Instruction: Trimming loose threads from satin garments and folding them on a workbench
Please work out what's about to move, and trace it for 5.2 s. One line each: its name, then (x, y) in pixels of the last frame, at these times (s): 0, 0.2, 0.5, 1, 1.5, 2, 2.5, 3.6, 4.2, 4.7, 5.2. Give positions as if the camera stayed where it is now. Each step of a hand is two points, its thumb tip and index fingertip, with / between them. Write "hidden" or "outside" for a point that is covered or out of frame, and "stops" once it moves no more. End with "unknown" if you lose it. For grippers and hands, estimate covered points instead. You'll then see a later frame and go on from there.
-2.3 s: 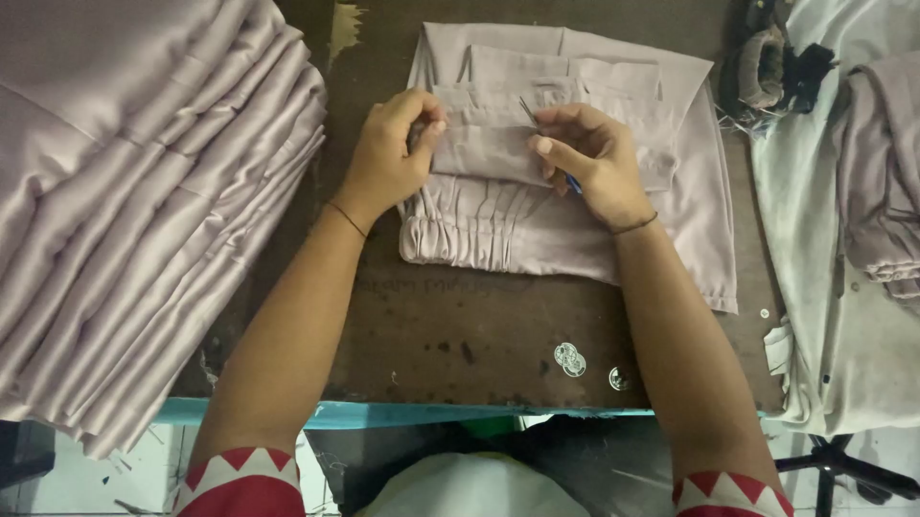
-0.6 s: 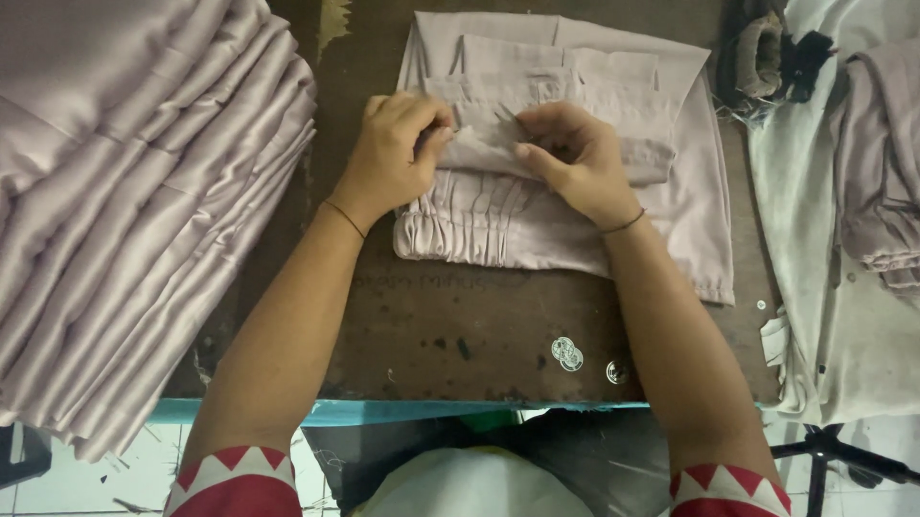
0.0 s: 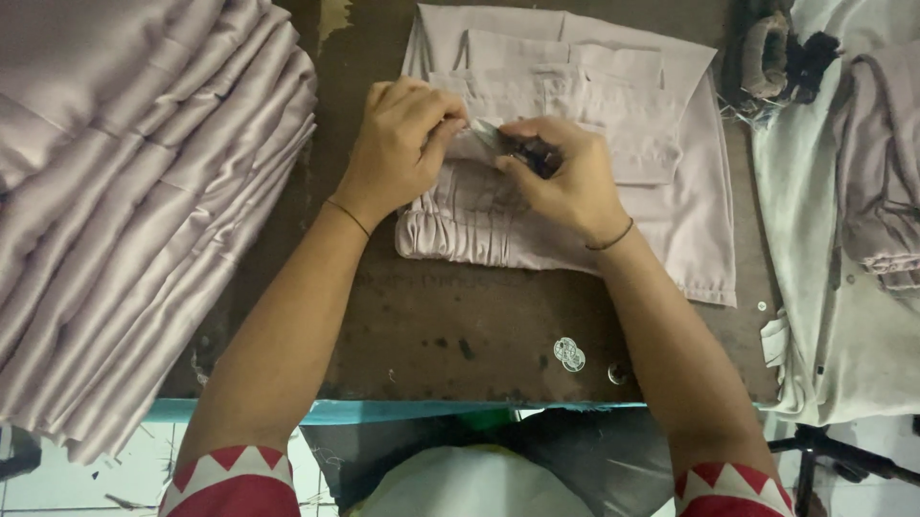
mauve satin trousers with elastic waistband: (555, 149) (555, 149) (557, 148) (557, 148) (557, 147) (556, 146) (556, 147) (564, 148) (568, 150) stops
dark blue thread snips: (522, 148) (517, 153) (515, 153) (516, 153) (528, 144) (546, 127) (544, 129) (725, 138) (721, 142) (740, 118) (773, 95)
left hand: (457, 121)/(456, 125) (460, 120)/(459, 126) (465, 121)/(464, 126) (465, 124)/(468, 129) (391, 71)/(398, 83) (449, 143)/(450, 135) (431, 122)/(438, 126) (405, 67)/(416, 79) (424, 129)/(434, 98) (429, 98)/(430, 73) (491, 201)/(456, 198)
right hand: (502, 160)/(505, 133) (496, 164)/(497, 137) (492, 165)/(495, 137) (490, 167)/(494, 134) (502, 154)/(509, 126) (533, 124)/(540, 104) (531, 128)/(538, 105) (680, 147)/(686, 149) (670, 164)/(679, 160) (691, 118)/(704, 116) (743, 77)/(761, 135)

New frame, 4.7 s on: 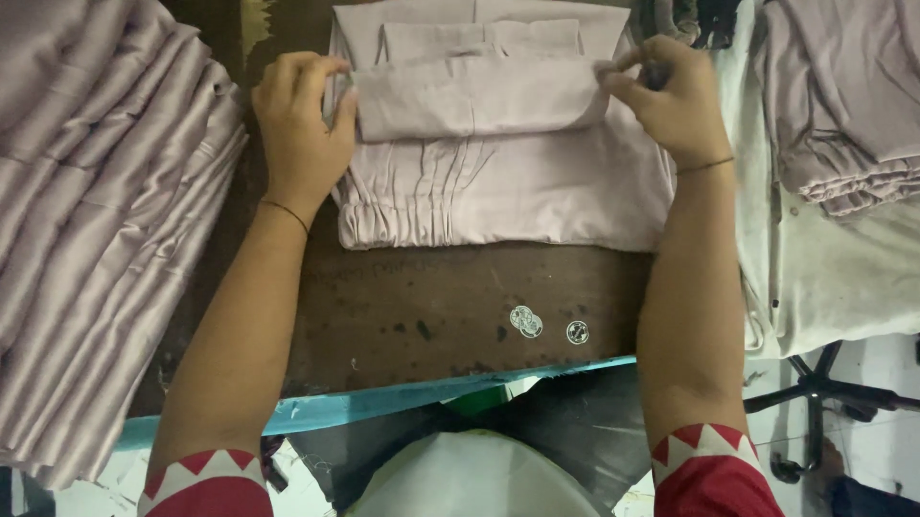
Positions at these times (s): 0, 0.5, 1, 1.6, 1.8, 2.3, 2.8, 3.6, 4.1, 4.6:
mauve satin trousers with elastic waistband: (496, 126) (489, 127) (474, 133) (491, 124) stops
dark blue thread snips: (651, 72) (683, 45) (589, 173) (578, 136) (580, 137) (579, 140) (587, 130) (506, 183) stops
left hand: (350, 96)/(344, 71) (422, 185)/(389, 187) (395, 269)/(394, 202) (402, 129)/(394, 118) (467, 169)/(467, 173) (461, 186)/(459, 181) (460, 171)/(459, 174) (466, 176)/(462, 169) stops
right hand: (607, 79)/(617, 75) (653, 33)/(679, 86) (546, 228)/(558, 168) (547, 150)/(572, 142) (553, 154)/(569, 132) (551, 156)/(566, 123) (558, 139)/(564, 101) (483, 191)/(482, 172) (479, 190)/(478, 180) (483, 190)/(481, 173)

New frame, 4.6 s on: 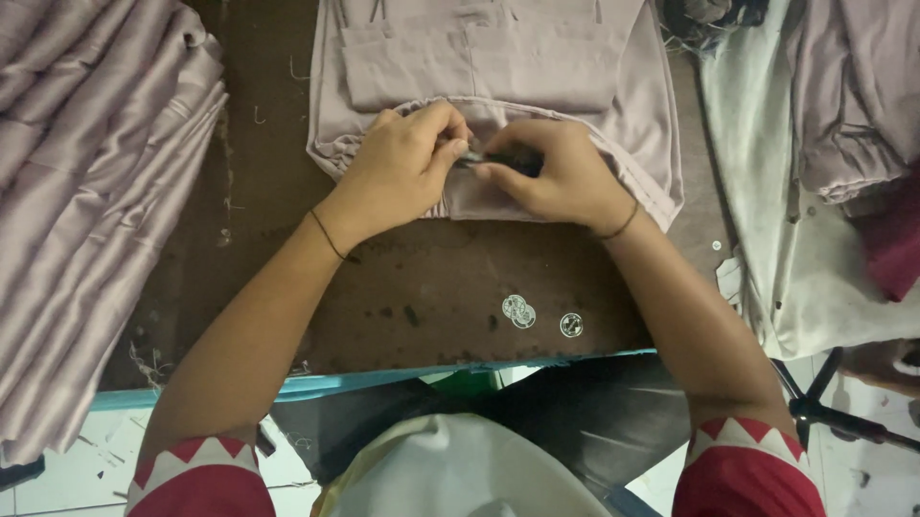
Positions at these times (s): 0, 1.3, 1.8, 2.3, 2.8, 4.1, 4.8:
mauve satin trousers with elastic waistband: (490, 98) (492, 93) (500, 98) (506, 93) (501, 88) (496, 81) (495, 80)
dark blue thread snips: (506, 159) (557, 146) (592, 139) (686, 129) (669, 104) (633, 120) (615, 130)
left hand: (465, 149)/(463, 144) (452, 161)/(448, 158) (443, 128)/(448, 130) (414, 193)/(403, 252) (561, 149)/(588, 123) (563, 135)/(574, 125) (562, 136)/(568, 144)
right hand: (483, 169)/(482, 149) (523, 162)/(517, 156) (588, 110)/(554, 122) (646, 162)/(662, 147) (657, 122)/(661, 106) (609, 134)/(618, 106) (605, 134)/(604, 120)

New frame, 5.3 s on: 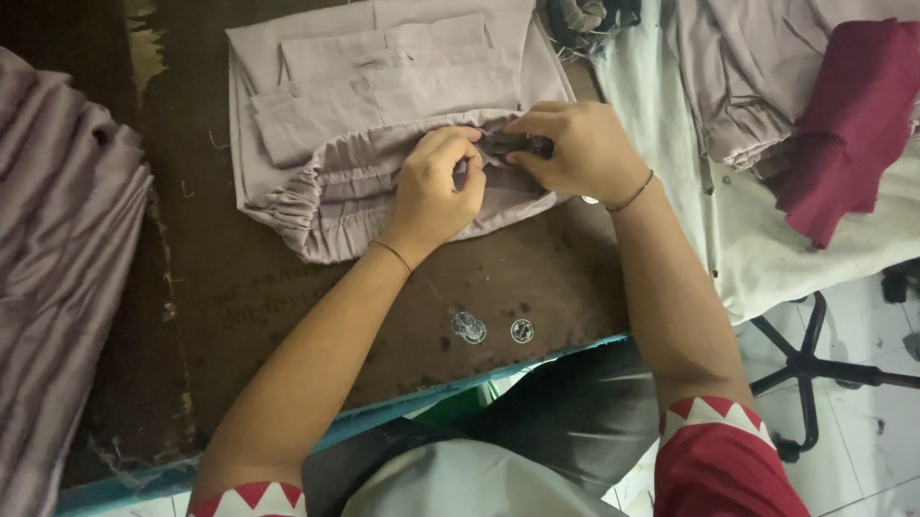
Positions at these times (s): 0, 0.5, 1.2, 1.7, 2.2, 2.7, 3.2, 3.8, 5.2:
dark blue thread snips: (517, 144) (517, 141) (513, 138) (502, 136) (496, 134) (500, 123) (508, 125) (499, 122) (552, 104)
left hand: (471, 161)/(476, 169) (477, 160)/(473, 170) (478, 169)/(474, 174) (476, 173)/(477, 178) (476, 173)/(475, 179) (472, 170)/(473, 180) (473, 173)/(473, 181) (474, 174)/(473, 182) (355, 143)/(348, 196)
right hand: (515, 156)/(507, 134) (515, 154)/(512, 134) (512, 152)/(511, 134) (510, 139)/(503, 131) (505, 135)/(496, 124) (501, 136)/(503, 124) (510, 134)/(507, 118) (507, 124)/(500, 116) (520, 96)/(533, 73)

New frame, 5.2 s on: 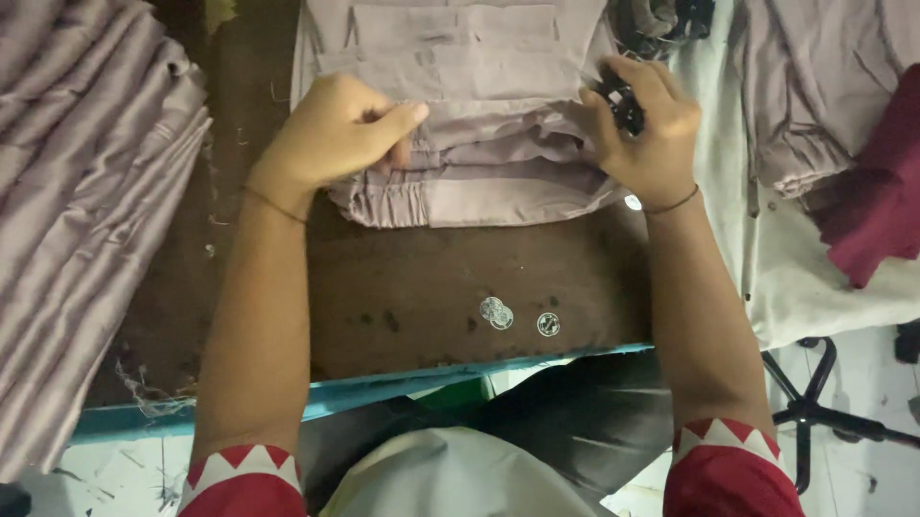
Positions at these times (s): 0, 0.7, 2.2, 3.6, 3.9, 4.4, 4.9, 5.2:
mauve satin trousers with elastic waistband: (460, 103) (458, 99) (465, 101) (447, 104) (446, 105) (425, 108) (441, 108) (441, 106)
dark blue thread snips: (620, 101) (586, 119) (544, 134) (583, 116) (582, 118) (572, 112) (574, 102) (571, 100)
left hand: (418, 112)/(402, 164) (540, 151)/(515, 143) (507, 169)/(501, 168) (380, 252)/(362, 253) (282, 223)/(257, 221) (301, 191)/(307, 191) (267, 184)/(261, 202) (359, 208)/(352, 194)
right hand: (589, 88)/(606, 66) (555, 128)/(554, 99) (549, 144)/(548, 127) (560, 124)/(559, 88) (562, 116)/(562, 81) (550, 112)/(557, 81) (563, 99)/(558, 68) (562, 103)/(556, 67)

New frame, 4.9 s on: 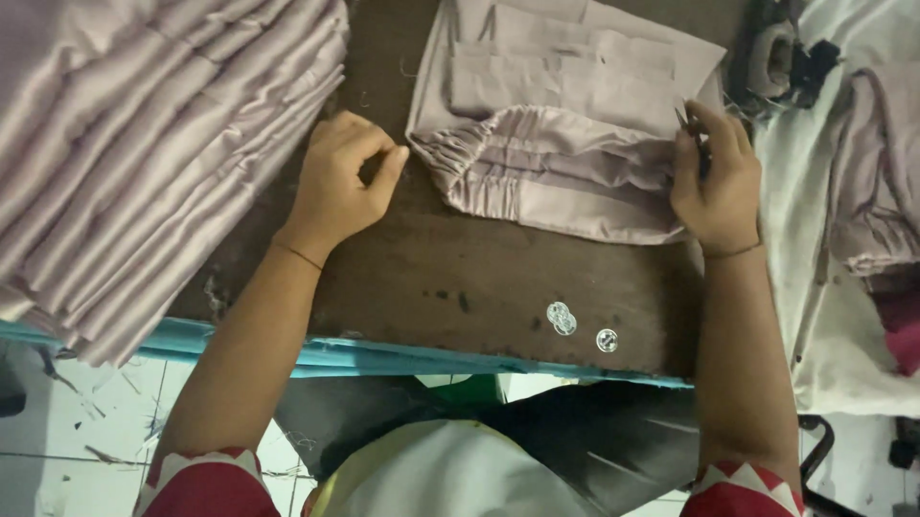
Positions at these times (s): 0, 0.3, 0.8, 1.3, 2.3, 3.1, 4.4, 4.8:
mauve satin trousers with elastic waistband: (563, 118) (578, 116) (582, 111) (572, 116) (580, 115) (571, 118) (579, 128) (576, 124)
dark blue thread snips: (697, 141) (695, 138) (701, 135) (710, 141) (691, 152) (604, 185) (787, 230) (781, 225)
left hand: (403, 150)/(388, 165) (477, 192)/(477, 178) (491, 172)/(497, 176) (506, 264)/(458, 292) (529, 179)/(524, 175) (518, 132)/(522, 132) (409, 185)/(400, 188) (387, 177)/(418, 137)
right hand: (687, 135)/(690, 106) (686, 139)/(689, 105) (692, 134)/(696, 100) (693, 133)/(709, 101) (670, 145)/(682, 126) (581, 194)/(585, 160) (737, 257)/(779, 256) (744, 252)/(729, 249)

